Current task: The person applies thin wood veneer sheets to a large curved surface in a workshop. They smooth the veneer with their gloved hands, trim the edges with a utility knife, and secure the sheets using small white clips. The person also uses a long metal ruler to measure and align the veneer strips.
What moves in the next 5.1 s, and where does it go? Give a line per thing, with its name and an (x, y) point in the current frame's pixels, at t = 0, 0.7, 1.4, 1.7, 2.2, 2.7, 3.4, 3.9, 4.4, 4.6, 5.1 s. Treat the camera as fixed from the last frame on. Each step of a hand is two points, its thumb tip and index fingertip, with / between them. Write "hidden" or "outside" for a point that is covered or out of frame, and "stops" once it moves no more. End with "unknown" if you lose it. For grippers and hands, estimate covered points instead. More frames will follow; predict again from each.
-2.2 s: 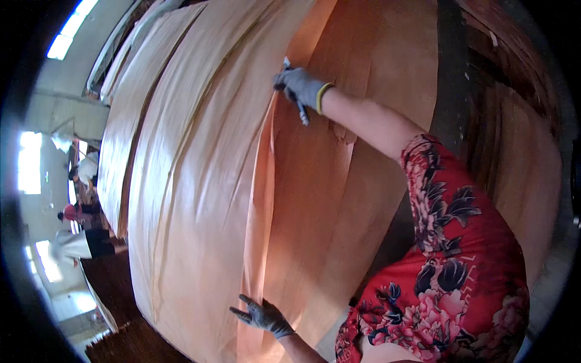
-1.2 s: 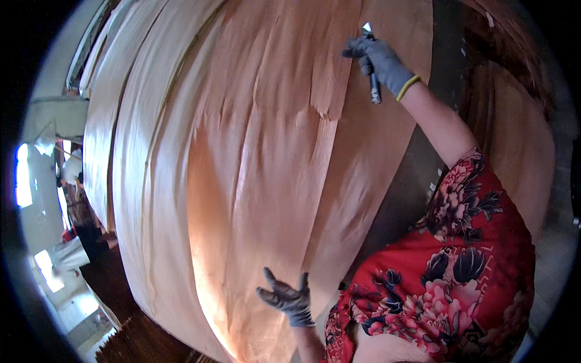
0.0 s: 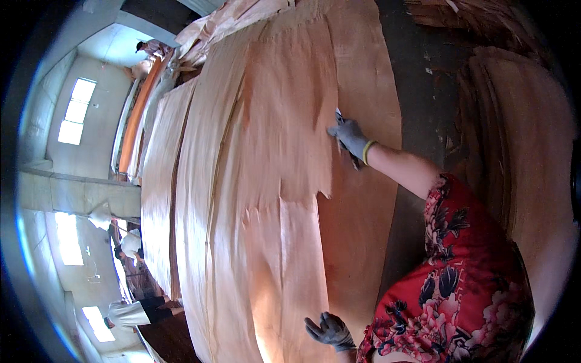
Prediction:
reddish-brown wood veneer sheet: (286, 191) (350, 166) (364, 158) (368, 149) (365, 155) (364, 179) (369, 159) (374, 141) (378, 129) (381, 129) (377, 147)
black utility knife: (348, 142) (420, 118) (426, 120) (428, 117) (426, 127) (423, 116) (432, 110) (432, 111) (430, 115) (430, 115) (432, 84)
left hand: (328, 315)/(326, 314) (366, 294)/(361, 291) (381, 296)/(378, 293) (382, 292)/(380, 289) (376, 296)/(373, 295) (380, 293)/(360, 293) (308, 195)/(278, 196) (304, 206)/(276, 202) (301, 204)/(275, 200) (299, 204)/(272, 200) (370, 218)/(339, 212)
right hand: (328, 128)/(333, 131) (408, 107)/(410, 111) (411, 106)/(414, 111) (417, 106)/(419, 110) (413, 111)/(416, 116) (409, 104)/(406, 98) (417, 93)/(417, 93) (417, 99)/(420, 96) (417, 101)/(418, 106) (416, 99)/(420, 104) (418, 87)/(419, 93)

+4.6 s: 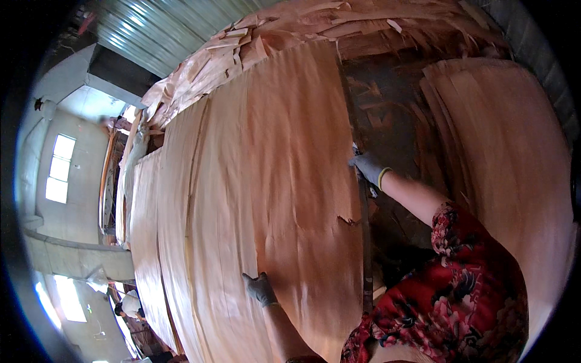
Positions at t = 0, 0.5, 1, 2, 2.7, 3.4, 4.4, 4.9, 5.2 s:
reddish-brown wood veneer sheet: (306, 213) (302, 234) (305, 241) (283, 302) stops
black utility knife: (365, 172) (360, 144) (334, 178) (333, 172) (333, 137) (263, 151) (299, 355) outside outside
left hand: (263, 274)/(240, 274) (321, 280)/(290, 281) (324, 262)/(301, 260) (313, 344)/(301, 345) (337, 320)/(312, 326) (359, 361)/outside outside outside outside
right hand: (348, 161)/(353, 165) (346, 152)/(349, 155) (330, 188)/(335, 181) (327, 180)/(334, 182) (332, 135)/(334, 134) (260, 156)/(253, 153) (304, 361)/(299, 355) outside outside

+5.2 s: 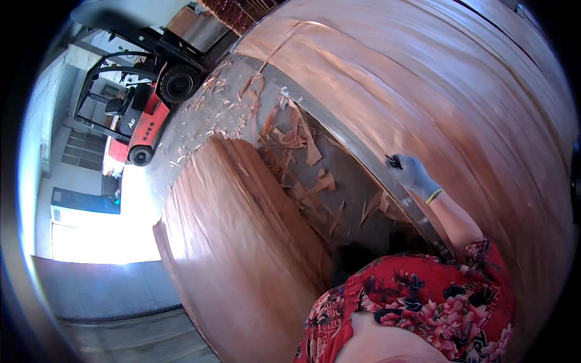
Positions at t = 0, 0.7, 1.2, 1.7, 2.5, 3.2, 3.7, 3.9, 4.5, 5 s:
reddish-brown wood veneer sheet: (418, 127) (418, 127) (418, 127) (418, 127) (275, 38) (274, 39) (273, 41) (273, 46) stops
black utility knife: (394, 162) (284, 81) (286, 42) (294, 54) (278, 41) (243, 73) (244, 77) (245, 78) (245, 84) (247, 85)
thin veneer offcut strip: (275, 53) (275, 53) (271, 64) (287, 57) hidden hidden hidden hidden hidden hidden
left hand: (309, 303)/(301, 305) (236, 179)/(236, 180) (238, 169)/(240, 169) (231, 76)/(228, 68) (256, 54)/(257, 43) (242, 48)/(243, 41) (250, 49)/(253, 42) (250, 47)/(253, 44) (250, 45)/(251, 44) (239, 50)/(241, 48)
right hand: (389, 164)/(392, 164) (288, 81)/(284, 73) (285, 41)/(288, 40) (288, 56)/(299, 50) (280, 33)/(285, 33) (251, 63)/(257, 66) (251, 68)/(257, 70) (251, 69)/(257, 71) (252, 74)/(256, 77) (256, 76)/(257, 78)

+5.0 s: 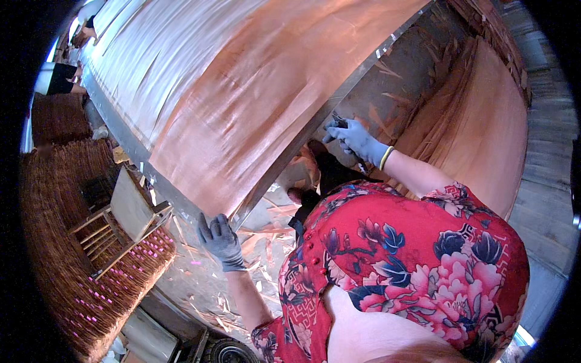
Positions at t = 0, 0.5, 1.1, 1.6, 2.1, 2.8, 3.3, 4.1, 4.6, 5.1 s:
reddish-brown wood veneer sheet: (277, 86) (274, 90) (333, 38) (310, 49) (299, 71) (280, 88) stops
black utility knife: (350, 143) (356, 137) (368, 83) (371, 95) (373, 76) (231, 129) (186, 154) (185, 155) (192, 165) (202, 174)
left hand: (223, 221)/(221, 215) (233, 222)/(230, 216) (236, 225)/(233, 220) (239, 222)/(234, 216) (208, 201)/(175, 211) (181, 165)/(158, 174) (168, 153)/(147, 150) (173, 149)/(155, 145) (174, 147)/(152, 143) (191, 145)/(172, 126)
right hand: (329, 129)/(328, 131) (338, 116)/(333, 116) (358, 79)/(362, 82) (361, 76)/(361, 81) (357, 51)/(355, 53) (208, 125)/(214, 129) (178, 151)/(183, 147) (194, 162)/(195, 156) (202, 174)/(204, 169) (211, 184)/(213, 179)

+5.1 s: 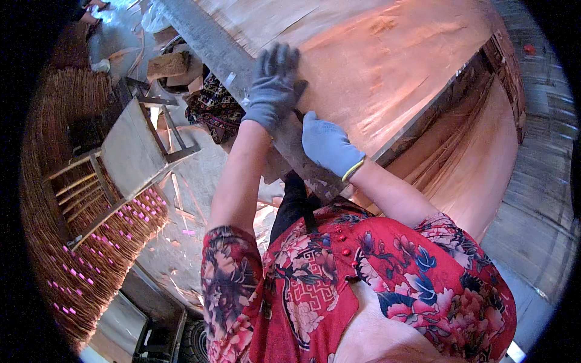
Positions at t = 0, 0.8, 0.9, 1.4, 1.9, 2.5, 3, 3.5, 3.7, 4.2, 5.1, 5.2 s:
black utility knife: (300, 117) (317, 139) (321, 146) (329, 166) (382, 180) (404, 128) (396, 63) (409, 52) (396, 46) (293, 63) (311, 55) (308, 58)
left hand: (301, 80)/(288, 49) (332, 108)/(335, 79) (331, 108)/(332, 79) (332, 113)/(329, 74) (266, 125)/(229, 109) (309, 95)/(283, 72) (290, 101)/(271, 79) (306, 89)/(280, 70) (322, 81)/(301, 66) (313, 78)/(285, 79) (313, 80)/(283, 81) (319, 73)/(289, 69)
right hand: (311, 132)/(315, 127) (326, 155)/(331, 149) (330, 161)/(334, 156) (338, 180)/(341, 173) (381, 187)/(383, 185) (407, 140)/(403, 134) (399, 66)/(393, 68) (412, 54)/(405, 55) (397, 46)/(390, 46) (303, 62)/(300, 58) (329, 51)/(324, 47) (324, 56)/(321, 51)

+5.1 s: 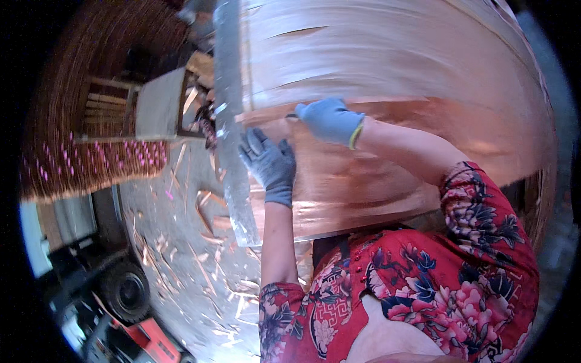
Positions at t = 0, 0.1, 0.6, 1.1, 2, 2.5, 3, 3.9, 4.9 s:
black utility knife: (294, 116) (289, 118) (348, 113) (445, 117) (432, 107) (465, 112) (464, 99) (478, 99) (506, 104)
left hand: (285, 140)/(256, 128) (294, 137)/(266, 121) (277, 138)/(255, 121) (256, 143)/(239, 126) (309, 138)/(291, 115) (403, 135)/(393, 113) (397, 119)/(386, 94) (438, 116)/(425, 92) (490, 126)/(482, 104)
right hand: (313, 119)/(311, 114) (307, 122)/(307, 116) (341, 121)/(335, 114) (437, 120)/(433, 117) (426, 113)/(423, 110) (457, 120)/(457, 118) (460, 104)/(458, 101) (475, 105)/(473, 104) (510, 118)/(506, 113)

